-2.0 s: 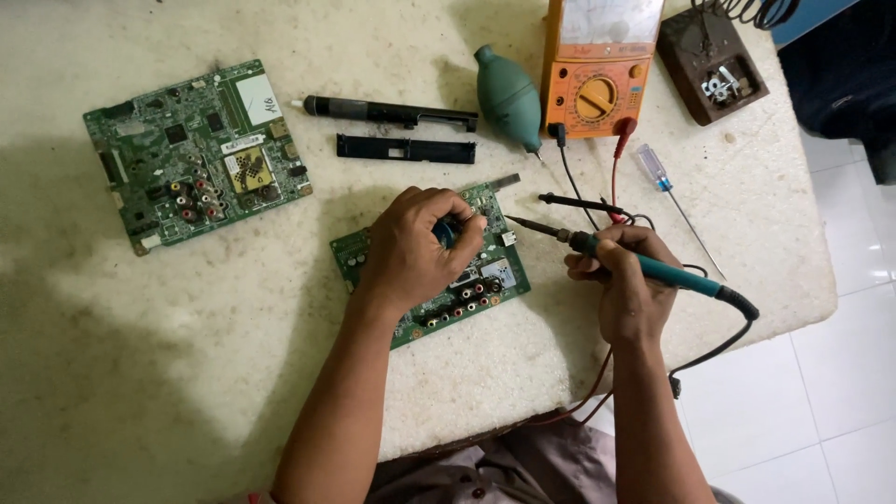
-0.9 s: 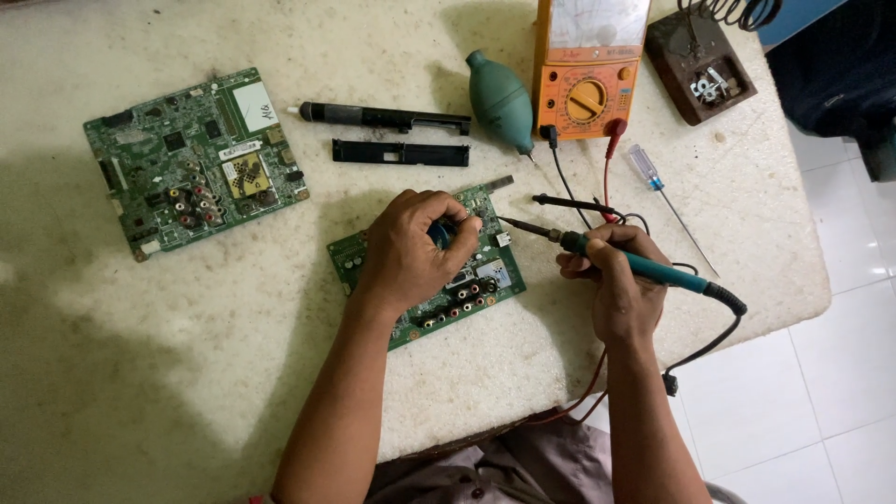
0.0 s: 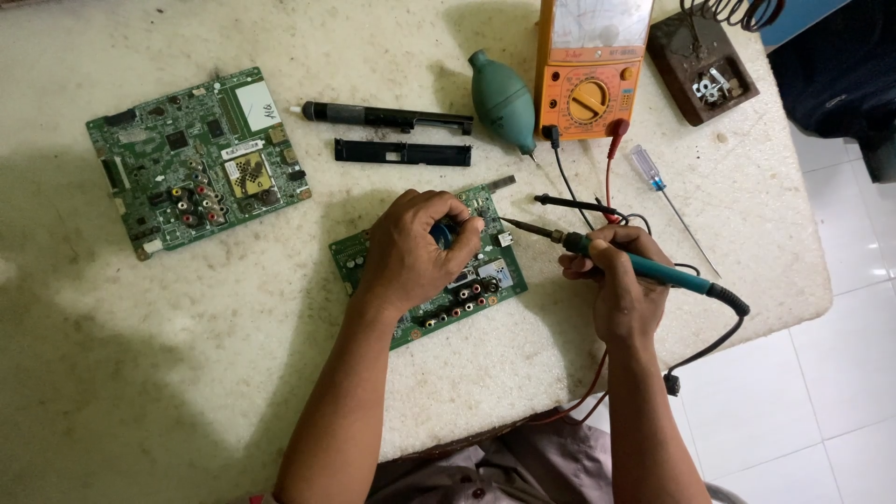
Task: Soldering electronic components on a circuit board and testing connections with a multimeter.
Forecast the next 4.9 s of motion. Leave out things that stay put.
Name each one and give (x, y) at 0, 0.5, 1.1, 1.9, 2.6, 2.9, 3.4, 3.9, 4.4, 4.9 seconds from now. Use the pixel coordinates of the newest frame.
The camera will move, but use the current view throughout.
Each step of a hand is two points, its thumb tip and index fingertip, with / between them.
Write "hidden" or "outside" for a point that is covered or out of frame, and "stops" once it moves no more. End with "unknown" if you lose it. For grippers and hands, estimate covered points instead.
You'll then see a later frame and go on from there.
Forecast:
teal soldering iron: (622, 259) (622, 259) (622, 259) (562, 338) (540, 330) (541, 330) (543, 331) (544, 332) (562, 334) (693, 299)
blue solder wire spool: (442, 232) (442, 233) (443, 233) (440, 229) (443, 230) (442, 228) (443, 228) (444, 230) (445, 231) (381, 202)
left hand: (479, 216)/(465, 230) (478, 218)/(464, 231) (479, 218)/(464, 232) (471, 212)/(459, 226) (475, 214)/(462, 228) (475, 212)/(463, 227) (474, 212)/(464, 228) (477, 213)/(465, 230) (477, 213)/(467, 229) (411, 175)/(408, 187)
right hand: (593, 241)/(589, 236) (593, 240)/(589, 236) (594, 241)/(590, 235) (539, 319)/(550, 300) (513, 345)/(530, 291) (509, 304)/(528, 290) (512, 315)/(530, 293) (515, 317)/(532, 293) (542, 298)/(552, 286) (682, 285)/(709, 265)

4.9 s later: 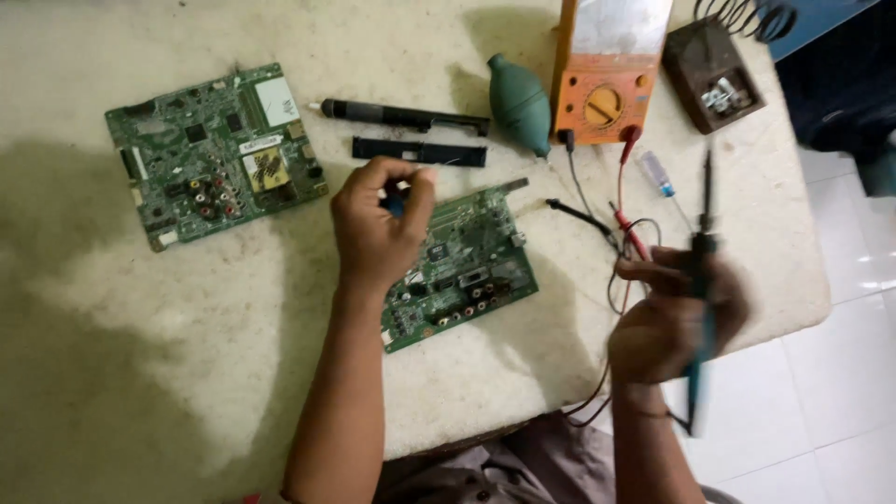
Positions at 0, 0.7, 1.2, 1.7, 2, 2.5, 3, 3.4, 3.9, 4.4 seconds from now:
teal soldering iron: (703, 301) (855, 89) (783, 68) stops
green circuit board with metal tab: (444, 269) (444, 269) (444, 269) (444, 269) (433, 273) (426, 179) stops
blue solder wire spool: (395, 200) (400, 198) (396, 199) (378, 188) (365, 181) (290, 170) (315, 167) stops
left hand: (426, 175)/(422, 186) (428, 173)/(420, 180) (428, 172)/(420, 182) (406, 167)/(404, 179) (388, 156)/(392, 165) (259, 131)/(277, 143) (290, 124)/(296, 128) (305, 122)/(294, 126) stops
right hand: (689, 287)/(715, 269) (837, 70)/(844, 76) (778, 113)/(783, 103) (515, 244)/(528, 219) (496, 257)/(491, 229) (523, 161)/(518, 137) (522, 171)/(510, 130) (522, 185)/(506, 134) (526, 192)/(509, 141) (528, 187)/(505, 132)

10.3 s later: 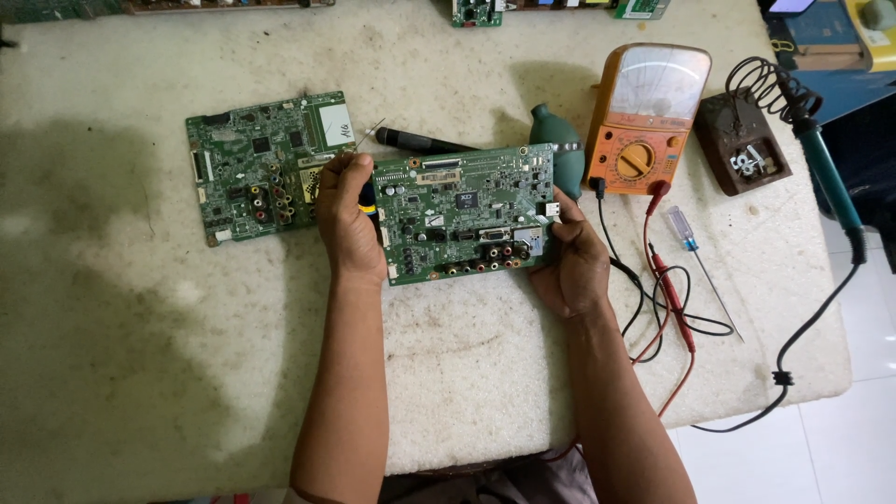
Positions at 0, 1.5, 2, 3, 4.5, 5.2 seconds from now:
green circuit board with metal tab: (465, 214) (463, 216) (476, 234) (471, 220) (490, 276) (491, 276)
blue solder wire spool: (367, 199) (366, 200) (371, 208) (375, 217) (401, 221) (410, 220)
left hand: (365, 152)/(359, 159) (363, 154)/(357, 160) (376, 163)/(365, 171) (405, 183)/(364, 188) (440, 227)/(406, 217) (444, 216)/(418, 211)
right hand: (557, 232)/(543, 182) (557, 231)/(540, 177) (571, 254)/(563, 166) (534, 247)/(537, 204) (527, 302)/(548, 274) (532, 298)/(548, 276)

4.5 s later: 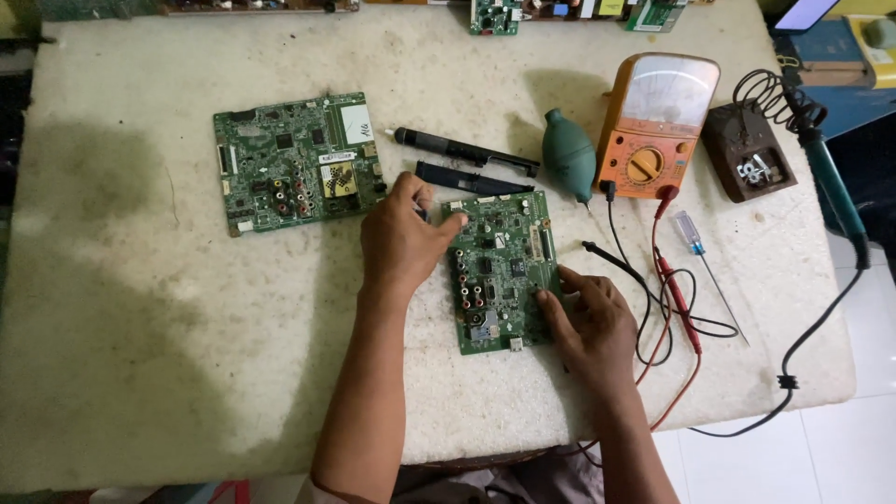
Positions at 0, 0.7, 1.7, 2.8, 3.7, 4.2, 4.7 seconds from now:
green circuit board with metal tab: (504, 272) (505, 271) (505, 268) (505, 265) (503, 269) (505, 277) (477, 210)
blue solder wire spool: (421, 214) (430, 214) (434, 212) (436, 210) (407, 222) (391, 228) (391, 228)
black desoldering pump: (465, 150) (465, 150) (465, 150) (465, 150) (465, 150) (461, 125) (415, 80)
black plastic cover strip: (473, 181) (473, 181) (473, 181) (473, 181) (473, 181) (469, 143) (423, 96)
left hand: (457, 223)/(425, 211) (460, 212)/(436, 207) (465, 209)/(441, 208) (464, 213)/(445, 204) (425, 202)/(413, 196) (444, 153)/(447, 117) (401, 127)/(393, 92)
right hand: (539, 297)/(560, 272) (544, 293)/(560, 273) (552, 286)/(559, 269) (548, 281)/(559, 265) (443, 326)/(527, 233) (484, 346)/(513, 230) (514, 277)/(452, 161)

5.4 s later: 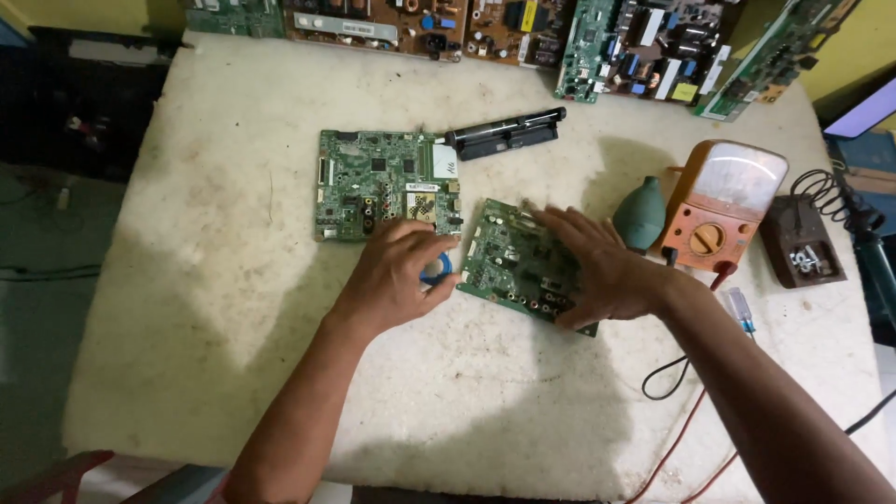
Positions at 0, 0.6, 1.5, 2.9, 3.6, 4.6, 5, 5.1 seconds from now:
green circuit board with metal tab: (538, 266) (542, 271) (543, 237) (562, 219) (547, 222) (553, 185) (552, 190) (567, 201)
green circuit board with white label and shield: (388, 185) (388, 185) (388, 185) (504, 299) (549, 337) (548, 324) stops
blue solder wire spool: (435, 267) (440, 292) (418, 285) hidden (426, 276) stops
left hand: (452, 280)/(455, 249) (457, 300)/(458, 283) (434, 297)/(432, 285) (559, 365)/(559, 360) (529, 229)/(490, 171) (494, 177)/(486, 155) (487, 183)/(480, 166) (499, 190)/(493, 169)
right hand: (558, 336)/(536, 208) (605, 211)/(586, 177) (552, 292)/(529, 189) (638, 319)/(623, 288) (615, 331)/(622, 294) (621, 310)/(625, 279) (629, 286)/(611, 256) (634, 287)/(614, 254)

